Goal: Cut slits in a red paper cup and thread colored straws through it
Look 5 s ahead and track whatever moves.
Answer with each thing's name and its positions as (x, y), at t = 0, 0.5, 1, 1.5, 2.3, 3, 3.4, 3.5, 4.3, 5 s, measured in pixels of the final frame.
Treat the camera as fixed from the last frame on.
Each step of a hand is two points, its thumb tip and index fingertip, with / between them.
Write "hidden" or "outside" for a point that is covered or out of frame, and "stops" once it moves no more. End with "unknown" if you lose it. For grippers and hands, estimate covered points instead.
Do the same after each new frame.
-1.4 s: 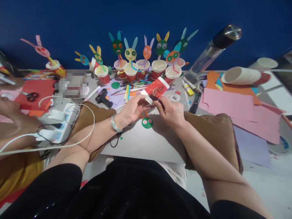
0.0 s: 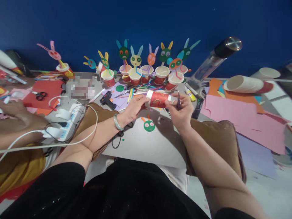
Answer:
red paper cup: (159, 100) (154, 103) (155, 103) (154, 105) (158, 103) (158, 106) (159, 102) (162, 99) (153, 101) (154, 110)
small dark thread snips: (179, 102) (171, 108) (174, 104) (177, 101) (177, 97) (170, 99) (175, 99) (176, 100) (170, 110) (168, 108)
left hand: (151, 98)/(149, 100) (152, 95)/(148, 101) (150, 95)/(146, 102) (153, 96)/(149, 102) (153, 97)/(148, 102) (154, 101)/(153, 102) (153, 100)/(148, 92) (157, 106)/(153, 92) (157, 104)/(153, 95) (158, 114)/(155, 109)
right hand: (165, 99)/(173, 96) (164, 104)/(167, 104) unknown

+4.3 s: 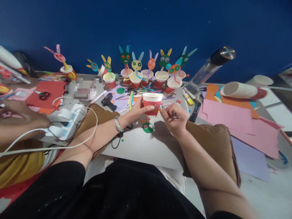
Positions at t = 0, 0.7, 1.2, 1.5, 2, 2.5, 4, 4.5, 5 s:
red paper cup: (152, 104) (153, 113) (153, 116) (152, 116) (152, 119) (151, 122) (153, 111) (158, 108) (155, 112)
small dark thread snips: (168, 113) (166, 111) (166, 111) (165, 111) (164, 112) (163, 110) (161, 117) (160, 122) (157, 122)
left hand: (156, 106)/(152, 98) (157, 116)/(154, 111) (156, 117)/(152, 114) (155, 118)/(153, 114) (155, 116)/(151, 116) (155, 115)/(150, 116) (156, 108)/(152, 110) (159, 111)/(155, 112) (159, 111)/(155, 112)
right hand: (158, 109)/(169, 116) (156, 113)/(161, 115) (156, 113)/(160, 116) (156, 113)/(160, 116) (155, 114)/(159, 116) (154, 113)/(158, 115) (158, 116)/(153, 113) (157, 117)/(154, 114) (156, 116)/(154, 115)

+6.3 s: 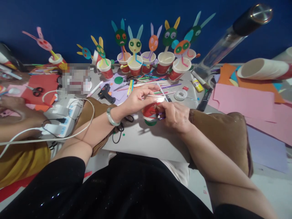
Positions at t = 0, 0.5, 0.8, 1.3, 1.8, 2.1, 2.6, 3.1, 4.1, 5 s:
red paper cup: (152, 108) (153, 106) (153, 106) (154, 102) (152, 100) (153, 99) (151, 97) (153, 99) (153, 99) (155, 98)
small dark thread snips: (160, 113) (160, 115) (159, 113) (162, 113) (168, 112) (167, 111) (172, 104) (169, 100) (169, 100) (174, 100)
left hand: (159, 99)/(156, 101) (160, 102)/(156, 102) (161, 102)/(158, 103) (161, 109)/(160, 84) (159, 106)/(156, 84) (161, 108)/(156, 83) (155, 98)/(153, 78) (158, 101)/(157, 82) (159, 101)/(157, 82) (161, 107)/(159, 86)
right hand: (161, 107)/(157, 108) (161, 107)/(155, 104) (160, 107)/(156, 105) (161, 105)/(159, 105) (160, 104)/(160, 102) (161, 104)/(159, 103) (162, 104)/(169, 103) (161, 102)/(168, 98) (162, 101)/(168, 103) (161, 101)/(164, 104)

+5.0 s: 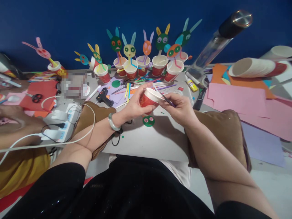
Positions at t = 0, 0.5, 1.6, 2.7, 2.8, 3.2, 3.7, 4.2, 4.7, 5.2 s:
red paper cup: (151, 99) (153, 112) (149, 93) (149, 87) (149, 87) (149, 88) (149, 89) stops
small dark thread snips: (168, 101) (165, 102) (161, 103) stops
left hand: (157, 108)/(155, 88) (155, 106)/(154, 108) (152, 95)/(148, 95) (150, 96)/(144, 97) stops
right hand: (156, 102)/(159, 105) (155, 104)/(157, 105) (160, 93)/(158, 106) (160, 93)/(156, 108) stops

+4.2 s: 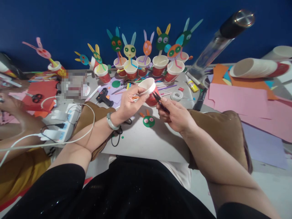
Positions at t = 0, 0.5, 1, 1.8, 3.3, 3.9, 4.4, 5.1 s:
right hand: (160, 95)/(158, 107) (160, 95)/(159, 107) (158, 95)/(158, 107) (158, 96)/(159, 107) (157, 103)/(162, 107) (157, 101)/(161, 107) (158, 100)/(163, 108) (160, 95)/(158, 108)

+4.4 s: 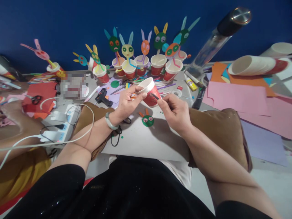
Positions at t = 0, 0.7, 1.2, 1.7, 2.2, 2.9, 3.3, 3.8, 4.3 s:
red paper cup: (150, 92) (148, 89) (149, 90) (150, 92) (148, 108) (149, 112) (149, 107) (150, 112) (149, 116)
small dark thread snips: (159, 99) (158, 101) (158, 101) (162, 102) (165, 103) (168, 105) (166, 103) (166, 105) (164, 107)
left hand: (148, 93)/(145, 94) (149, 95)/(145, 96) (149, 95)/(146, 96) (148, 92)/(145, 95) (150, 99)/(144, 100) (150, 103)/(144, 103) (151, 100)/(145, 100) (150, 104)/(145, 104) (150, 107)/(145, 108)
right hand: (156, 99)/(161, 107) (158, 94)/(157, 107) (157, 95)/(157, 106) (158, 98)/(161, 107) (157, 105)/(162, 101) (160, 108)/(163, 104) (159, 105)/(164, 103) (159, 107)/(163, 105) (160, 110)/(161, 108)

